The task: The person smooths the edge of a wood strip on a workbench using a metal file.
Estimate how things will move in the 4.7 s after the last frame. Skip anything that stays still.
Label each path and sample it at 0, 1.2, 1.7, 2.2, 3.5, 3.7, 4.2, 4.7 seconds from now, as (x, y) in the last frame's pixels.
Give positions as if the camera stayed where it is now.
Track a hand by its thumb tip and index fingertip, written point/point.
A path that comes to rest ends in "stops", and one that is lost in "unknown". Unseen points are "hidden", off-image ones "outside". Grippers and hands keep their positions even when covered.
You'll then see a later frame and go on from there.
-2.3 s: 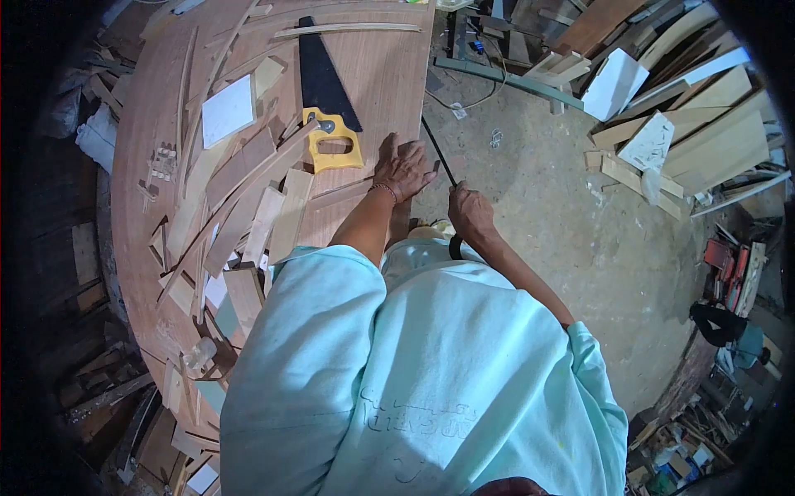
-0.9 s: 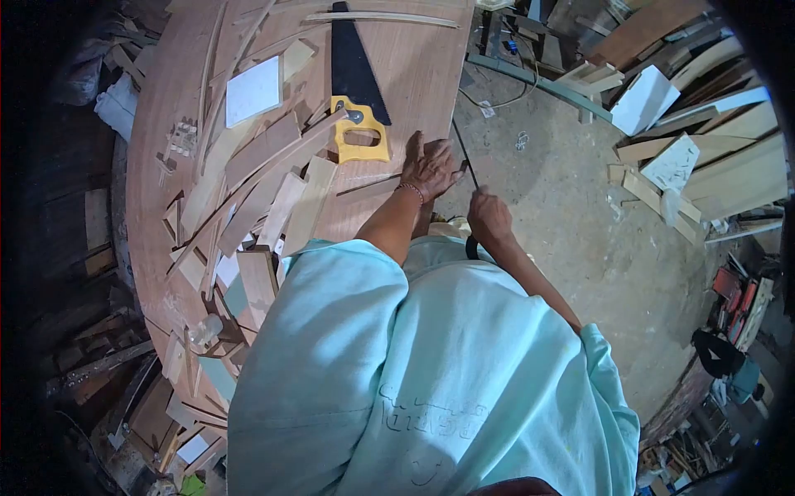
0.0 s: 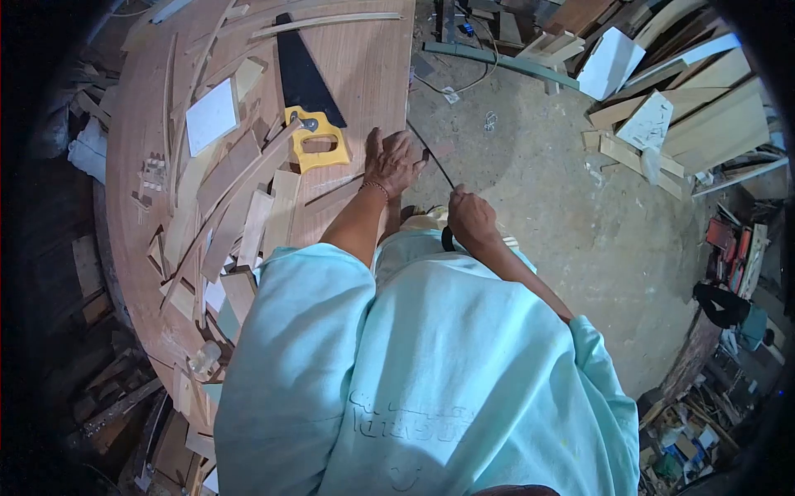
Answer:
thin dark metal file: (431, 155) (431, 153) (427, 147) (421, 135) (421, 134) (431, 150) (427, 145) (422, 134)
right hand: (453, 197)/(456, 199) (450, 196)/(455, 197) (448, 188)/(451, 187) (435, 172)/(443, 174) (436, 174)/(440, 175) (450, 194)/(456, 194) (447, 185)/(451, 185) (438, 174)/(443, 175)

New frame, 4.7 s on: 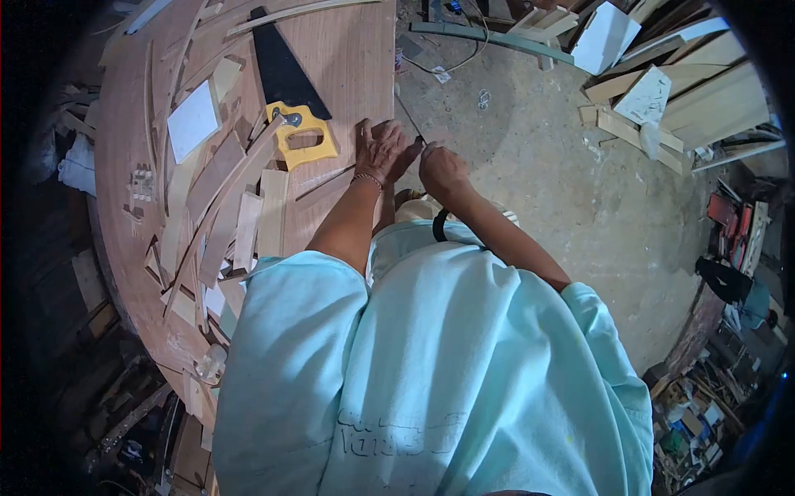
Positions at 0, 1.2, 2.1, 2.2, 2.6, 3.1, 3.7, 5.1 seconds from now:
thin dark metal file: (411, 120) (416, 129) (423, 136) (423, 137) (421, 133) (419, 130) (410, 122) (424, 136)
right hand: (431, 161)/(436, 162) (438, 170)/(444, 170) (449, 179)/(453, 186) (450, 178)/(455, 186) (445, 180)/(449, 180) (442, 173)/(449, 174) (428, 154)/(434, 155) (452, 170)/(454, 168)

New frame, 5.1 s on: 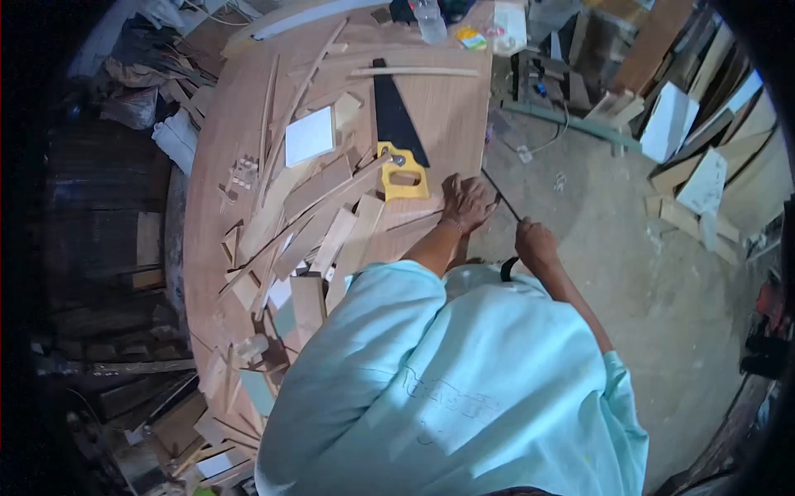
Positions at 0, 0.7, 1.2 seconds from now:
thin dark metal file: (502, 196) (529, 204) (532, 188)
thin flat wood strip: (502, 193) (526, 197) (539, 186)
left hand: (489, 206)/(484, 197) (512, 209)/(500, 205) (527, 199)/(522, 210)
right hand: (520, 227)/(522, 228) (548, 239)/(550, 244) (562, 246)/(567, 244)

